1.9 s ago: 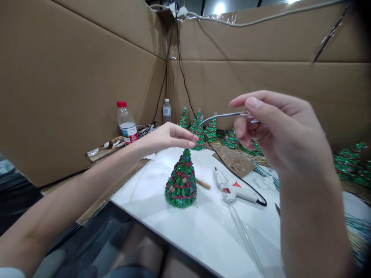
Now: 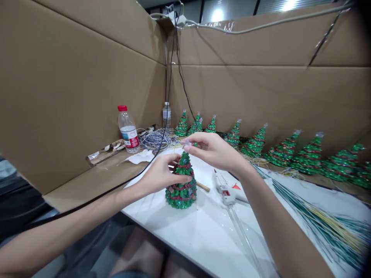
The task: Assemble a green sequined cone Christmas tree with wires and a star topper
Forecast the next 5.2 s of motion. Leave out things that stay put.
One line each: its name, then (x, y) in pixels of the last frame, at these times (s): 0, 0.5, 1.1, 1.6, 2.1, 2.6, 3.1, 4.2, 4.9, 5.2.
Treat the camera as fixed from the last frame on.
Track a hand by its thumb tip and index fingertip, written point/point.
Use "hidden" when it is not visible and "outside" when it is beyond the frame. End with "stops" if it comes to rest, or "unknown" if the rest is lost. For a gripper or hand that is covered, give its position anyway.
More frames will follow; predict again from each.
green sequined cone tree: (181, 186) (170, 136) (174, 136) (171, 137) (174, 158) (177, 180) (176, 183) (178, 181) stops
clear star topper with wire: (187, 145) (143, 118) (146, 120) (145, 118) (160, 123) (174, 128) (176, 144) (184, 146) (186, 150) (186, 150)
wooden-handled awl: (202, 186) (202, 186) (202, 186) (202, 186) (202, 186) (202, 186) (202, 186) (202, 167) (195, 148) (200, 150)
left hand: (192, 177)/(188, 168) (156, 116)/(163, 124) (158, 117)/(166, 124) (157, 117)/(164, 127) unknown
right hand: (184, 148)/(181, 146) (198, 134)/(194, 133) (177, 146)/(177, 153) (180, 152)/(181, 154) (207, 174)/(197, 172) (188, 170)/(182, 170) (192, 168)/(185, 166) (198, 166)/(201, 164) (191, 149)/(194, 151) (198, 150)/(201, 153)

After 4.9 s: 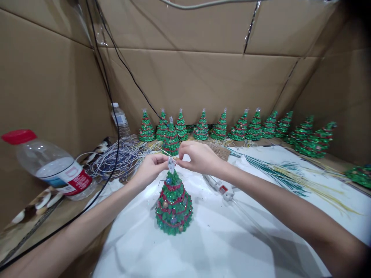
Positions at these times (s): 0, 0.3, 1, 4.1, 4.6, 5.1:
clear star topper with wire: (172, 164) (170, 163) (168, 163) (180, 154) stops
white hot glue gun: (221, 187) (221, 187) (221, 187) (249, 148) (246, 162) (243, 177)
wooden-handled awl: (183, 160) (188, 159) (262, 184) hidden hidden hidden
left hand: (179, 162)/(176, 167) (169, 167)/(167, 169) (159, 151)/(161, 152) (189, 161)/(183, 161) (182, 158)/(178, 157) (182, 154)/(180, 157)
right hand: (177, 161)/(181, 162) (185, 159)/(189, 160) (249, 176)/(251, 172) (226, 153)/(233, 160) unknown

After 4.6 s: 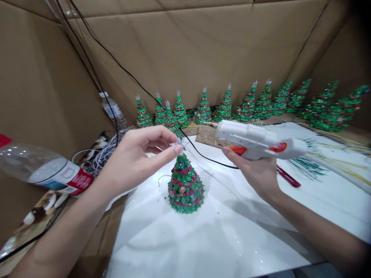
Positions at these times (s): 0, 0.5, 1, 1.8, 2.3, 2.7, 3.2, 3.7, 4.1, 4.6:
white hot glue gun: (260, 146) (258, 165) (253, 179) (254, 177) stops
left hand: (183, 149)/(178, 148) (182, 145)/(180, 147) (182, 143)/(178, 148) (182, 144)/(179, 148) (183, 145)/(184, 140) (180, 144)/(185, 137) (175, 144)/(192, 143) (177, 146)/(192, 143) (177, 144)/(193, 145) (185, 152)/(192, 142)

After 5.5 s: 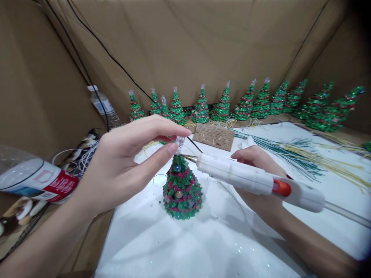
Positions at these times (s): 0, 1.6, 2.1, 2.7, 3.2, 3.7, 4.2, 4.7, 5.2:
left hand: (178, 150)/(193, 136) (171, 148)/(198, 143) (176, 149)/(197, 140) (175, 148)/(191, 135) (174, 148)/(189, 134) (172, 148)/(188, 134) (170, 147)/(191, 135) (171, 144)/(195, 136) (168, 146)/(193, 135)

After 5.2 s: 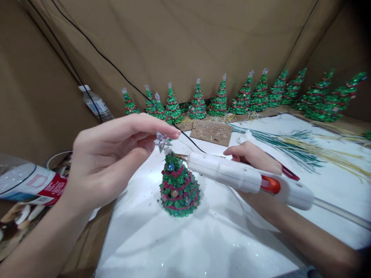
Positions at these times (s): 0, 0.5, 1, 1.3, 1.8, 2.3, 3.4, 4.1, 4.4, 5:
clear star topper with wire: (163, 142) (158, 136) (158, 135) (158, 135) (156, 133) (154, 133) (150, 132) stops
white hot glue gun: (245, 177) (248, 150) (240, 142) (236, 136) (231, 128) (232, 124) stops
left hand: (156, 145)/(179, 133) (152, 139)/(169, 126) (154, 139)/(168, 124) (154, 138)/(169, 123) (153, 138)/(167, 123) (152, 137)/(167, 123) (151, 138)/(166, 122) (148, 138)/(164, 123) stops
right hand: (229, 159)/(226, 167) (233, 149)/(230, 148) (229, 142)/(224, 144) (222, 141)/(223, 143) (216, 136)/(217, 136) (217, 133)/(218, 134) stops

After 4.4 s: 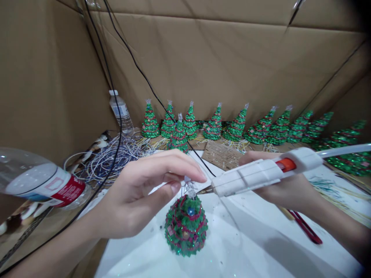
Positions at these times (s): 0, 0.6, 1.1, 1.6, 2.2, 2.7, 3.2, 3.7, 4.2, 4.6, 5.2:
clear star topper with wire: (189, 186) (189, 186) (190, 187) (190, 188) (191, 188) (195, 189) (194, 188) (197, 191) (199, 195) (200, 195) (195, 193)
white hot glue gun: (264, 174) (266, 176) (271, 178) (273, 178) (272, 179) (300, 186) (289, 186) (237, 200) (239, 215) (239, 215) hidden
left hand: (183, 188)/(209, 185) (182, 186)/(207, 183) (182, 186)/(207, 183) (181, 187)/(206, 185) (180, 186)/(205, 184) (183, 188)/(207, 185) (186, 189)/(207, 183) (189, 190)/(211, 184) (191, 196)/(214, 186) (196, 196)/(215, 177) (196, 197)/(204, 174)
right hand: (242, 174)/(244, 179) (243, 176)/(246, 179) (245, 176)/(247, 180) (245, 176)/(248, 182) (243, 177)/(247, 180) (244, 185)/(247, 180) (249, 182)/(257, 182) (252, 197)/(235, 184) (244, 191)/(231, 183) (205, 187)/(199, 175) (203, 194)/(207, 208)

